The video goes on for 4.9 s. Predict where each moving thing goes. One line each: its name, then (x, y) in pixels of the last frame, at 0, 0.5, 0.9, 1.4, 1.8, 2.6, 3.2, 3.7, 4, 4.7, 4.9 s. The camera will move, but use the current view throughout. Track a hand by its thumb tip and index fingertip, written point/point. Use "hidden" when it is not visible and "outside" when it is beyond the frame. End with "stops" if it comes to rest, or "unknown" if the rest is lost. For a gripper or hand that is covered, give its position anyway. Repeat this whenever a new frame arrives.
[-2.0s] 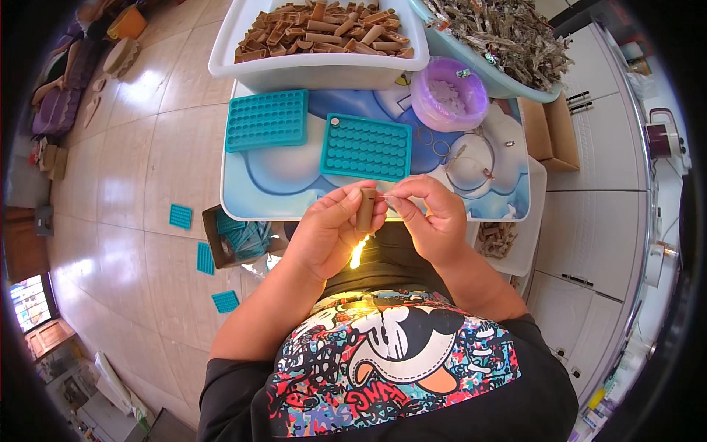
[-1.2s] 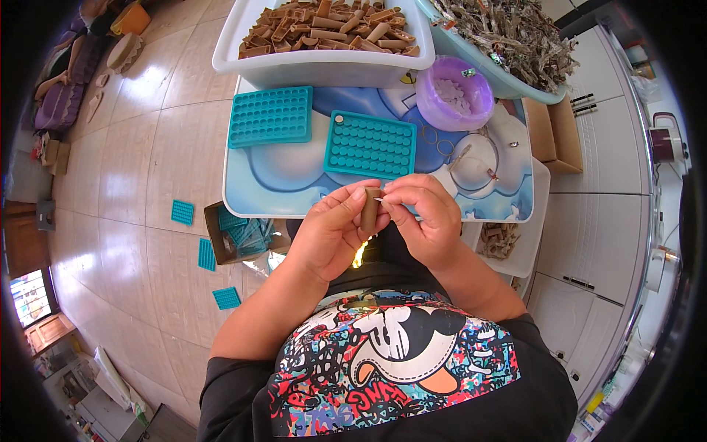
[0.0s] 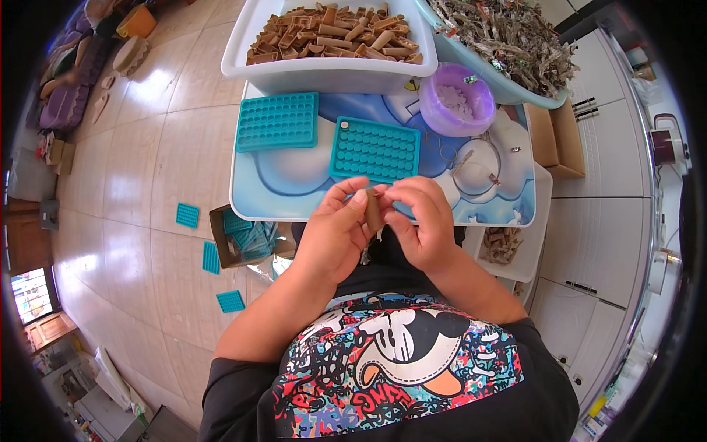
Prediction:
brown cork-shaped LED light: (373, 211) (384, 207) (495, 199) hidden hidden hidden hidden hidden hidden hidden hidden
brown battery housing half: hidden hidden hidden hidden hidden hidden hidden (355, 211) (368, 215) stops
bundled LED wire string: (493, 178) (493, 178) (493, 178) (493, 178) (493, 178) (437, 212) (386, 241) (373, 235) (374, 249) stops
left hand: (360, 189)/(371, 182) (365, 201)/(372, 184) (366, 195)/(364, 165) (287, 10)/(277, 11) (282, 20)/(264, 16) (407, 215)/(405, 212) (377, 195)/(384, 217) (352, 184)/(375, 184) (359, 190)/(384, 184) (367, 196)/(380, 186) (362, 193)/(374, 182)
right hand: (384, 212)/(395, 198) (392, 222)/(403, 205) (496, 211)/(503, 198) (530, 236)/(535, 229) (516, 190)/(520, 184) (418, 226)/(423, 214) (401, 208)/(405, 204) (399, 208)/(405, 204) (387, 208)/(392, 204) (384, 209)/(390, 204) (380, 215)/(384, 205)

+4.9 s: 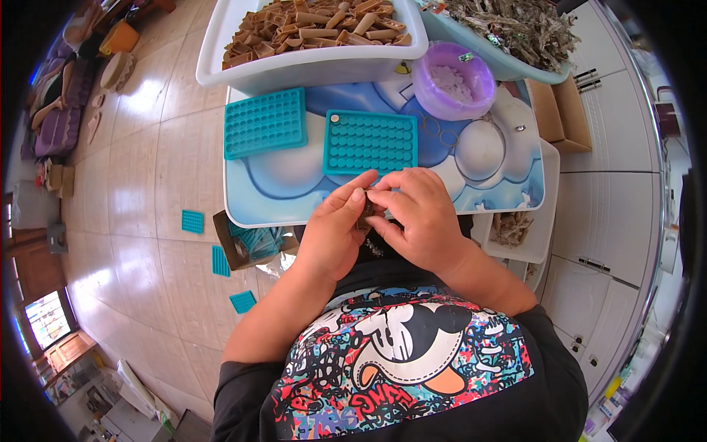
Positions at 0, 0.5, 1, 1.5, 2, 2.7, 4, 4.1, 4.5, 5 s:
brown battery housing half: (365, 214) (362, 200) (357, 196) (359, 198) (362, 205) (340, 196) (342, 209) (344, 208) (350, 218) (346, 203)
bundled LED wire string: (373, 246) (370, 243) (366, 239) (371, 233) (375, 239) (359, 235) (363, 246) (366, 246) (374, 239) (377, 241)
teal plastic battery tray: (371, 143) (371, 143) (371, 143) (371, 143) (371, 143) (371, 143) (377, 138) (380, 131) (264, 182) (268, 211)
left hand: (360, 189)/(372, 176) (353, 182)/(364, 169) (348, 179)/(356, 167) (349, 184)/(360, 170) (350, 186)/(362, 172) (326, 180)/(338, 167) (328, 196)/(341, 184) (328, 196)/(342, 184) (335, 194)/(349, 186) (333, 193)/(346, 180)
right hand: (380, 212)/(383, 202) (374, 225)/(385, 212) (375, 221)/(382, 215) (368, 227)/(366, 214) (375, 214)/(374, 201) (345, 119)/(342, 114) (407, 164)/(413, 160) (411, 157)/(417, 153) (308, 211)/(311, 203) (228, 265)/(219, 252)

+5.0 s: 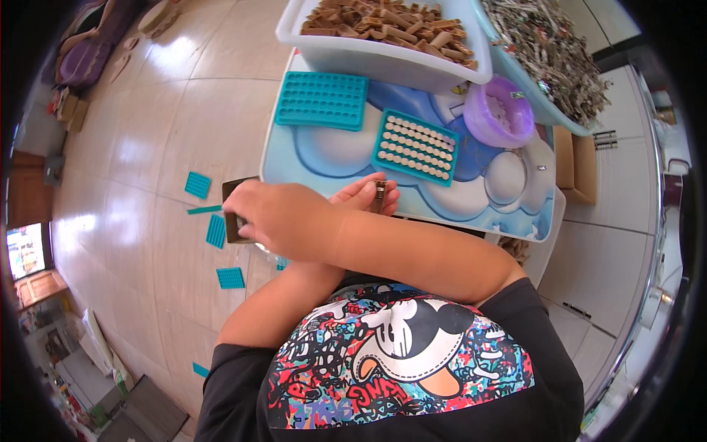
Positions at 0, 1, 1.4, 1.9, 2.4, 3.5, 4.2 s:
brown battery housing half: (379, 197) (408, 199) (407, 200) (407, 199) (406, 201) (402, 204) (399, 203)
bundled LED wire string: (390, 240) (403, 239) (404, 239) (405, 239) (403, 238) hidden (407, 234)
teal plastic battery tray: (303, 189) (288, 241) stops
silver button battery: (445, 176) hidden hidden (437, 174) (413, 186) hidden hidden
left hand: (371, 184)/(381, 175) (402, 183)/(412, 177) (400, 184)/(411, 177) (402, 183)/(411, 177) (401, 183)/(412, 176) (396, 187)/(402, 183) (397, 183)/(405, 182)
right hand: (250, 230)/(244, 214) (431, 188)/(441, 184) (416, 195)/(424, 189) (438, 182)/(442, 174) (420, 191)/(427, 185) (404, 230)/(411, 217) (427, 51)/(431, 47)

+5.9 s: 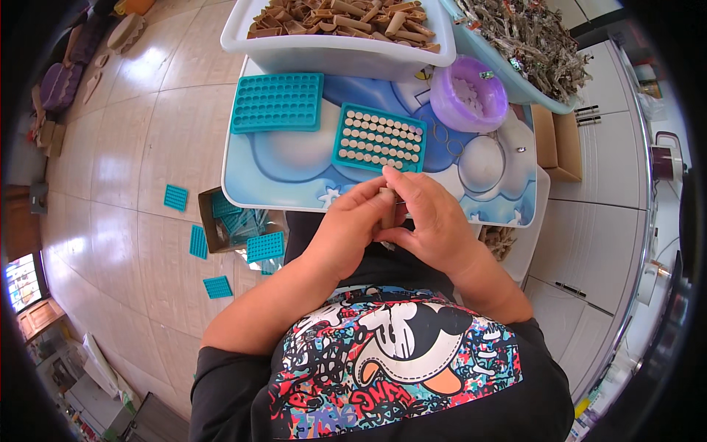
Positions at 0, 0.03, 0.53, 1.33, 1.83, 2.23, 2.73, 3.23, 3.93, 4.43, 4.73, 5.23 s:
brown battery housing half: (386, 212) (386, 212) (395, 210) (403, 205) (387, 207) (381, 205) (380, 196) (378, 196) (379, 193) (379, 189) stops
bundled LED wire string: hidden hidden hidden (380, 241) (380, 244) (380, 240) (385, 230) (383, 231) (385, 230) (387, 228) (383, 230) (382, 224)
brown rounded housing cover: (389, 201) (389, 200) (404, 205) (415, 199) (397, 202) (389, 201) (387, 193) (385, 193) (385, 190) (384, 186) stops
small clear plastic tab: hidden hidden hidden hidden hidden hidden hidden (480, 99) (398, 181) (405, 176) (439, 165) (464, 165)
left hand: (383, 187)/(400, 183) (388, 193)/(401, 183) (399, 220)/(397, 182) (398, 202)/(401, 187) (385, 194)/(395, 181) (379, 188)/(390, 184) (371, 177)/(387, 175) (368, 175)/(386, 175) (370, 172)/(389, 172) (370, 171)/(388, 169) (367, 171)/(384, 171) (364, 169)/(381, 169)
right hand: (385, 236)/(387, 172) (384, 236)/(387, 172) (407, 217)/(411, 190) (426, 194)/(420, 177) (459, 94)/(453, 92) (464, 99)/(464, 95) (481, 93)/(479, 87) (484, 103)/(486, 82) (408, 181)/(414, 175) (413, 180)/(420, 173) (447, 168)/(449, 166) (468, 166)/(468, 162)

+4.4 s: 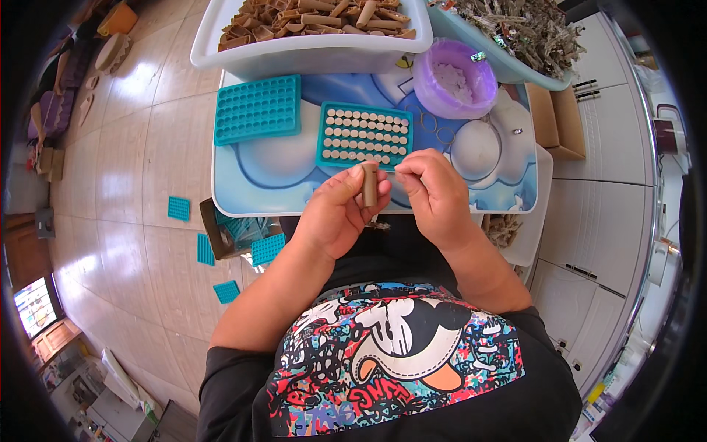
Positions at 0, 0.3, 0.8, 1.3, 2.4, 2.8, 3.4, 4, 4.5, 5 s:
brown battery housing half: (368, 187) (365, 190) (363, 184) (367, 190) (385, 214) (385, 207) (374, 203) (371, 206) (369, 203) (363, 196)
bundled LED wire string: (379, 225) (375, 228) (374, 222) (376, 227) (377, 257) (393, 247) (388, 239) (382, 247) (383, 241) (376, 235)
brown rounded housing cover: (370, 185) (368, 188) (367, 183) (368, 189) (390, 214) (444, 157) stops
small clear plastic tab: (391, 171) (430, 156) (456, 153) hidden hidden hidden hidden hidden hidden hidden
left hand: (356, 169)/(376, 165) (353, 170)/(372, 167) (351, 168)/(369, 166) (354, 170)/(371, 168) (388, 225)/(395, 190) (384, 217)/(394, 183) (373, 198)/(386, 179) (357, 185)/(385, 186) (354, 181)/(381, 182) (347, 177)/(370, 173)
right hand: (401, 175)/(406, 167) (438, 158)/(440, 156) (460, 154)/(460, 149) (425, 154)/(436, 119) (387, 243)/(392, 187) (426, 185)/(443, 143) (386, 207)/(384, 183) (385, 213)/(381, 185) (384, 210)/(383, 182) (409, 187)/(409, 173)

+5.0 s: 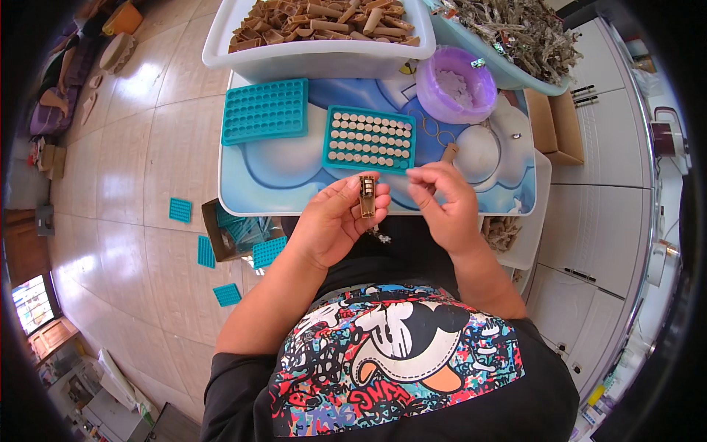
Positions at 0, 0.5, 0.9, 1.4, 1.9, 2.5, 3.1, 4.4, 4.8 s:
brown battery housing half: (368, 197) (374, 203) (374, 203) (367, 193) (370, 193) (376, 202) (386, 209) (371, 194) (366, 203)
bundled LED wire string: (380, 235) (380, 241) (382, 242) (374, 235) (373, 236) (380, 241) (367, 224) (376, 241) (365, 242)
brown rounded housing cover: (449, 155) (449, 155) (449, 155) (455, 160) (443, 164) (380, 201) (392, 204) (373, 190) (368, 200)
left hand: (353, 178)/(375, 175) (367, 186)/(385, 179) (370, 190)/(386, 181) (351, 178)/(373, 174) (356, 182)/(376, 173) (367, 188)/(385, 176) (392, 223)/(380, 176) (360, 180)/(380, 175) (356, 180)/(377, 178)
right hand: (412, 188)/(413, 175) (389, 199)/(383, 183) (392, 197)/(389, 183) (436, 176)/(455, 141) (434, 182)/(447, 150) (374, 227)/(390, 170) (393, 213)/(392, 183) (450, 86)/(450, 81) (455, 83)/(453, 77)

